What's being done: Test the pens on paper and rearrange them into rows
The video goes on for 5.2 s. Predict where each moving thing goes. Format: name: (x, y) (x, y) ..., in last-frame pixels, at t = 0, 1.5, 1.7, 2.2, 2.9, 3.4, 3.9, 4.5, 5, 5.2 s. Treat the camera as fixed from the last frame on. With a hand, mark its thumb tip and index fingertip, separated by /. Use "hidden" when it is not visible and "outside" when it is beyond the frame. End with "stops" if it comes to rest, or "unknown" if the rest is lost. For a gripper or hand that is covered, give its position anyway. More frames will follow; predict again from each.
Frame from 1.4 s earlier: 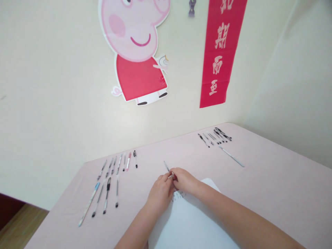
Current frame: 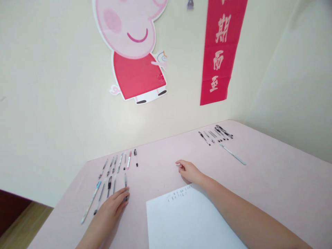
clear pen with black cap: (205, 138) (163, 171) (157, 176) (149, 179) (130, 185) stops
light blue and white pen: (233, 154) (233, 154) (233, 154) (233, 154) (233, 154) (225, 148) (210, 159) (182, 171) (172, 172) (155, 178)
left hand: (128, 202)/(130, 196) (168, 187)/(171, 175) (167, 187)/(169, 177) (159, 190)/(157, 185) (130, 200)/(139, 187) (140, 191)/(143, 180) (150, 191)/(153, 181) (180, 183)/(186, 179) (177, 184)/(178, 184) (162, 188)/(164, 187)
right hand: (180, 170)/(175, 165) (173, 182)/(170, 183) (171, 187)/(166, 186) (175, 179)/(170, 178) (176, 178)/(171, 178) (224, 150)/(223, 148) (212, 161)/(211, 160) (187, 166)/(185, 169) (190, 164)/(187, 166) (190, 164)/(187, 166)

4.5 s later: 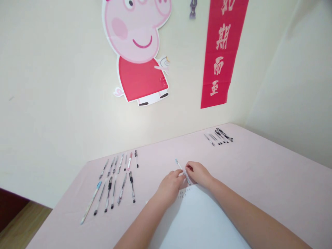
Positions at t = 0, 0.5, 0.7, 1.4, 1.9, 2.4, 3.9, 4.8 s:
light blue and white pen: (183, 172) (173, 173) (156, 178) (139, 181) stops
gray retractable pen: (209, 140) (209, 140) (209, 140) (209, 140) (209, 139) (183, 153) (143, 156) (141, 156)
left hand: (180, 184)/(187, 180) (177, 185)/(178, 186) (162, 189)/(164, 188) (145, 194)/(148, 191) (173, 193)/(178, 191) (175, 186)/(178, 183) (145, 163)/(146, 164) (142, 163)/(145, 165)
right hand: (187, 168)/(186, 171) (190, 166)/(188, 168) (190, 166)/(188, 168) (191, 165)/(188, 166) (209, 147)/(209, 145) (183, 164)/(184, 162) (180, 168)/(176, 162) (215, 146)/(215, 143)

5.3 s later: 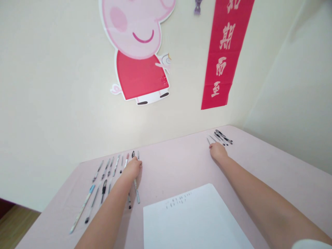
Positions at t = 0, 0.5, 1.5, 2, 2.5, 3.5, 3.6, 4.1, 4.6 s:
clear pen with black end: (210, 143) (169, 162) (139, 184) stops
clear pen with black end: (214, 140) (214, 140) (214, 140) (214, 140) (214, 140) (193, 148) (191, 150) (162, 174) (151, 178)
right hand: (213, 148)/(210, 148) (174, 173)/(171, 173) (140, 201)/(137, 194) (192, 151)/(188, 146) (215, 148)/(216, 147) (194, 151)/(196, 150) (192, 153)/(194, 153) (168, 179)/(168, 179) (178, 176)/(176, 177)

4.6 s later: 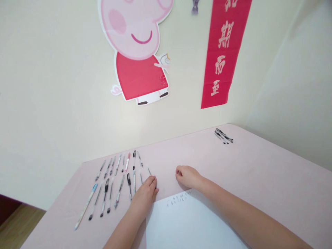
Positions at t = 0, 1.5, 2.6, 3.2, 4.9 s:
clear pen with black end: (219, 138) (198, 146) (163, 162) (147, 156) (144, 158)
left hand: (156, 188)/(158, 181) (157, 194)/(160, 183) (164, 173)/(168, 171) (149, 164)/(151, 165) (165, 191)/(165, 182)
right hand: (178, 175)/(176, 176) (202, 155)/(202, 156) (182, 171)/(178, 169) (183, 171)/(178, 169) (224, 146)/(223, 145)

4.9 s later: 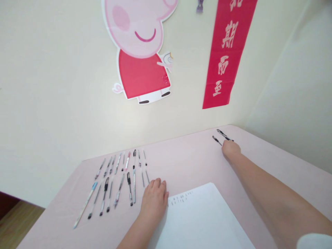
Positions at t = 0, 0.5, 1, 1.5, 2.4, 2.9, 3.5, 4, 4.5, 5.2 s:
clear pen with black cap: (219, 142) (180, 160) (155, 162) (150, 154) stops
black and white patterned pen: (225, 136) (225, 136) (225, 136) (225, 136) (225, 136) (223, 135) (214, 140) (214, 142) (178, 164) (154, 176)
left hand: (165, 191)/(166, 182) (164, 191)/(164, 182) (161, 186)/(164, 183) (160, 185)/(164, 182) (161, 185)/(164, 181) (161, 185)/(164, 181) (161, 185)/(165, 181) (161, 185)/(165, 181) (152, 185)/(157, 177) (149, 185)/(151, 176)
right hand: (225, 147)/(224, 146) (188, 167)/(184, 163) (158, 169)/(156, 166) (150, 161)/(151, 160) (226, 143)/(228, 138) (225, 142)/(225, 139) (221, 147)/(217, 146) (220, 146)/(218, 145) (180, 167)/(174, 155) (153, 184)/(152, 182)

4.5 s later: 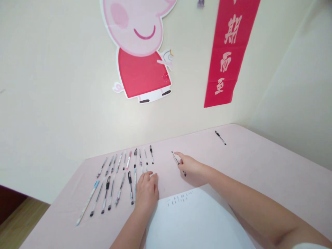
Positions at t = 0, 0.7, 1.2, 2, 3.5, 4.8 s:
black and white patterned pen: (178, 163) (154, 175) (155, 178) stops
clear pen with black cap: (221, 138) (221, 138) (221, 138) (212, 141) (155, 156) (155, 156)
left hand: (153, 184)/(158, 176) (149, 184)/(152, 175) (152, 183)/(155, 174) (172, 199)/(180, 193) (172, 199)/(179, 197) (173, 195)/(174, 199)
right hand: (181, 166)/(175, 155) (154, 183)/(152, 181) (174, 159)/(171, 155) (216, 146)/(214, 147) (168, 173)/(165, 169) (178, 188)/(177, 188)

